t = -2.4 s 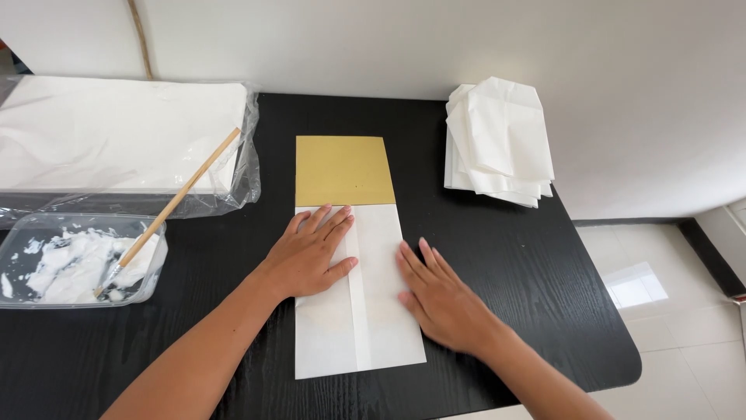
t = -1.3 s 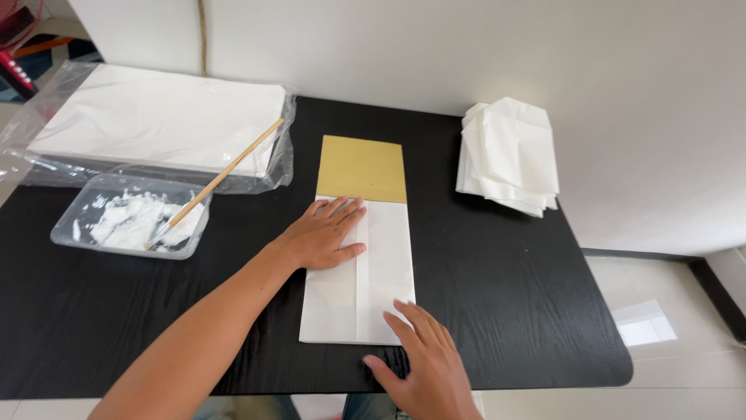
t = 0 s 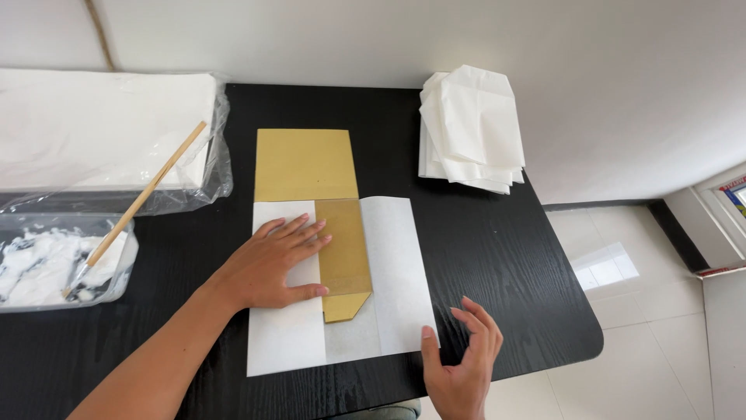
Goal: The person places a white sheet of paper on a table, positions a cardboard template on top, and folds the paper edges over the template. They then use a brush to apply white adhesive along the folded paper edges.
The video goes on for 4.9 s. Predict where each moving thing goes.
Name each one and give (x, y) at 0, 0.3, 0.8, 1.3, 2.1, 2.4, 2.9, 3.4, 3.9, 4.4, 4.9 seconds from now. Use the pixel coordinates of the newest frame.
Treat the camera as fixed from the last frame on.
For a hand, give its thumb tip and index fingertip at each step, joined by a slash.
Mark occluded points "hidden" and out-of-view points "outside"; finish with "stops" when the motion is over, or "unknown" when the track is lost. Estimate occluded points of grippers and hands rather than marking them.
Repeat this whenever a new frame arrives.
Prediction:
wooden-handled glue brush: (138, 205) (138, 205) (138, 205) (128, 191) (142, 198) (187, 193) (199, 160) (146, 154) (138, 163) (167, 157) (154, 161)
clear plastic tub of white adhesive: (52, 262) (52, 262) (52, 262) (52, 262) (70, 255) (115, 257) (142, 216) stops
folded white paper sheet: (338, 287) (340, 282) (330, 275) (336, 272) stops
left hand: (326, 291)/(332, 236) (333, 294)/(339, 240) (322, 268)/(328, 248) (85, 294)/(102, 254) (48, 319)/outside (83, 318)/(25, 212) (140, 265)/(35, 185) (141, 268)/(33, 186) (139, 269)/(31, 187) (139, 270)/(34, 184) (144, 271)/(39, 176)
right hand: (427, 331)/(453, 310) (426, 306)/(443, 282) (174, 169)/(182, 173) (133, 143)/(170, 137) (157, 158)/(167, 152) (201, 157)/(209, 152) (219, 140)/(223, 126) (165, 139)/(173, 127) (163, 149)/(169, 133) (190, 132)/(193, 115) (165, 135)/(177, 125)

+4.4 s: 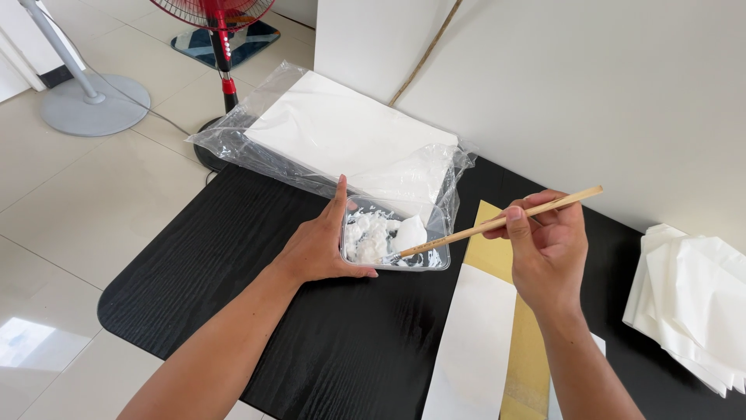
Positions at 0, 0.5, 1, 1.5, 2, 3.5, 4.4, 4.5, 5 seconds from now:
wooden-handled glue brush: (494, 224) (474, 220) (488, 212) (630, 286) outside outside outside outside outside
folded white paper sheet: (508, 367) (508, 367) (508, 367) (508, 367) (508, 367) (509, 382) stops
left hand: (377, 280)/(343, 179) (377, 281)/(353, 177) (377, 285)/(353, 180) (353, 237)/(336, 185) (570, 330)/(570, 313) (616, 334)/(602, 334) (606, 329)/(604, 337) stops
right hand: (517, 212)/(526, 201) (490, 203)/(502, 199) (511, 192)/(523, 193) (706, 284)/(696, 289) outside outside outside outside outside

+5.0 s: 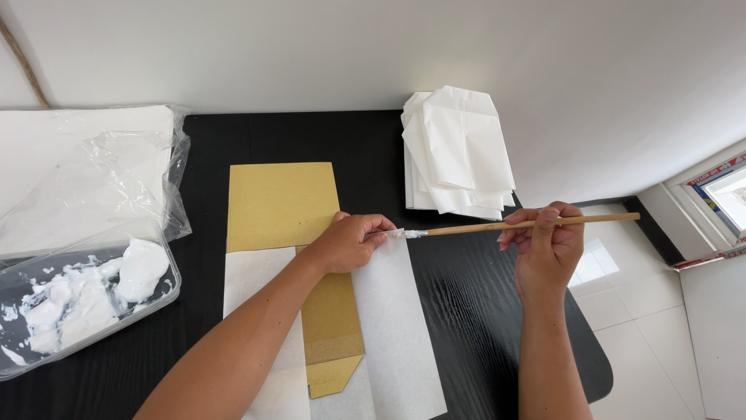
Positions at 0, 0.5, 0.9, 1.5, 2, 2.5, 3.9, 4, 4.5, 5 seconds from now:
wooden-handled glue brush: (513, 225) (529, 226) (517, 227) (517, 227) (575, 287) (487, 336) (468, 350) (466, 353) (465, 347) (478, 348)
right hand: (560, 210)/(549, 210) (584, 217)/(572, 213) (563, 211)/(553, 211) (558, 209)/(549, 209) (594, 291)/(591, 275) (486, 343)/(487, 342) (451, 352)/(456, 356) (450, 354)/(457, 359) (446, 345)/(454, 347) (460, 347)/(467, 353)

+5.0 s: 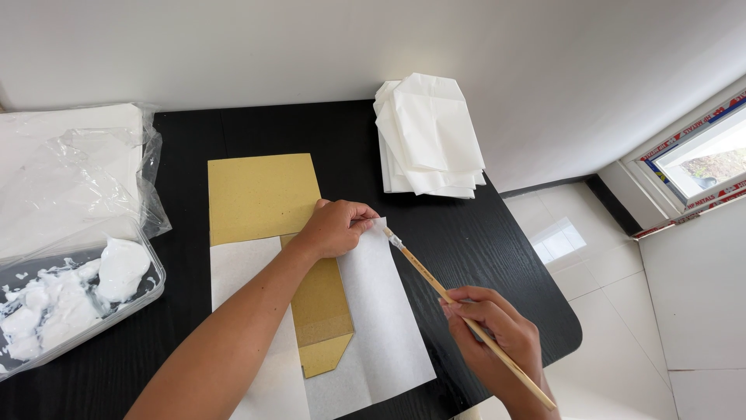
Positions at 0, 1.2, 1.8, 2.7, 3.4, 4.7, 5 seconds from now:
wooden-handled glue brush: (462, 310) (476, 331) (484, 346) (465, 347) (505, 341) (322, 265) (139, 259)
clear plastic tub of white adhesive: (70, 304) (70, 304) (70, 304) (70, 304) (70, 304) (70, 304) (71, 288)
folded white paper sheet: (324, 317) (321, 319) (321, 320) (322, 319) (324, 317) (304, 328) (304, 328)
left hand: (370, 222)/(380, 222) (370, 223)/(381, 222) (370, 223)/(381, 223) (370, 223)/(381, 223) (371, 222)/(381, 219) outside outside
right hand: (445, 312)/(452, 316) (458, 330)/(460, 337) (460, 343)/(461, 347) (457, 344)/(455, 348) (493, 331)/(489, 332) (284, 277)/(292, 265) (105, 280)/(96, 268)

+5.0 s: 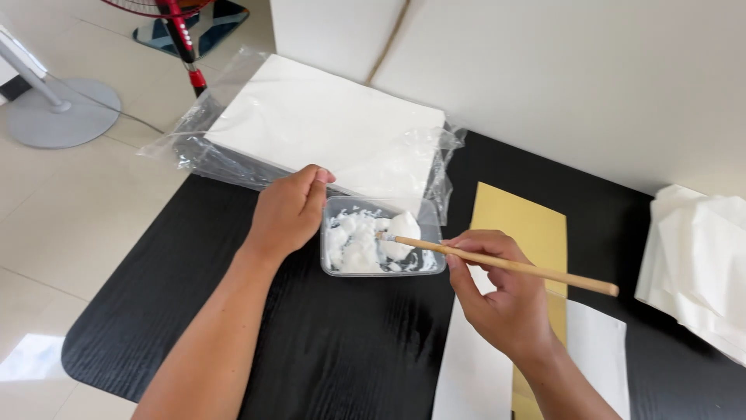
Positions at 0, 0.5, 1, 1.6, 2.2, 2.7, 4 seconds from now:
wooden-handled glue brush: (490, 260) (468, 233) (478, 237) (653, 315) outside outside outside
folded white paper sheet: (520, 373) (520, 373) (520, 373) (520, 373) (513, 376) (521, 380) (506, 380)
left hand: (320, 178)/(332, 186) (328, 167)/(326, 199) (327, 175)/(337, 190) (360, 225)/(370, 249) (591, 340)/(594, 293) (610, 330)/(599, 324) (602, 346)/(592, 328)
right hand: (452, 259)/(457, 249) (437, 241)/(441, 228) (441, 245)/(443, 234) (677, 315)/(686, 311) outside outside outside

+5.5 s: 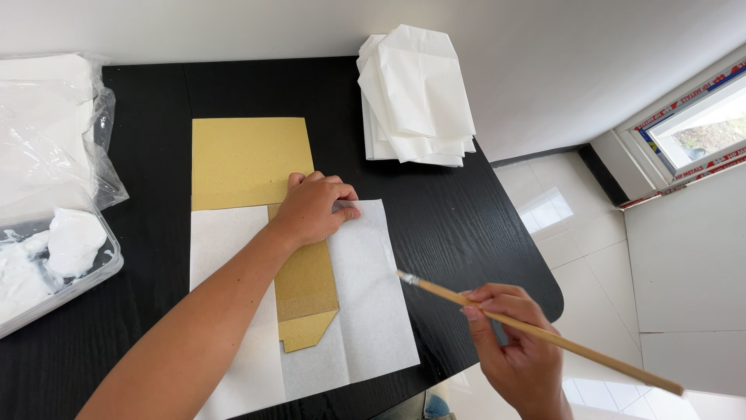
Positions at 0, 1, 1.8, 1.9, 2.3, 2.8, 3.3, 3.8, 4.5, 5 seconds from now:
wooden-handled glue brush: (527, 328) (490, 307) (516, 351) (526, 359) (521, 366) (482, 363) (452, 370) (454, 394) (529, 350) (488, 254)
folded white paper sheet: (303, 299) (302, 299) (298, 297) (298, 297) (298, 298) (299, 295) (299, 296) (299, 297) (304, 291) (246, 341)
left hand: (359, 213)/(353, 214) (359, 212)/(353, 211) (358, 213)/(353, 211) (358, 213)/(353, 211) (358, 213)/(353, 209) (358, 213)/(352, 210) (358, 212)/(353, 209) (360, 212)/(354, 210) (362, 206)/(358, 201) (243, 153)/(278, 178)
right hand: (470, 315)/(481, 308) (444, 293)/(450, 292) (461, 339)/(470, 340) (467, 345)/(478, 343) (461, 352)/(470, 346) (480, 367)/(491, 374) (442, 372)/(441, 364) (444, 401)/(446, 390) (503, 341)/(518, 338) (497, 256)/(528, 253)

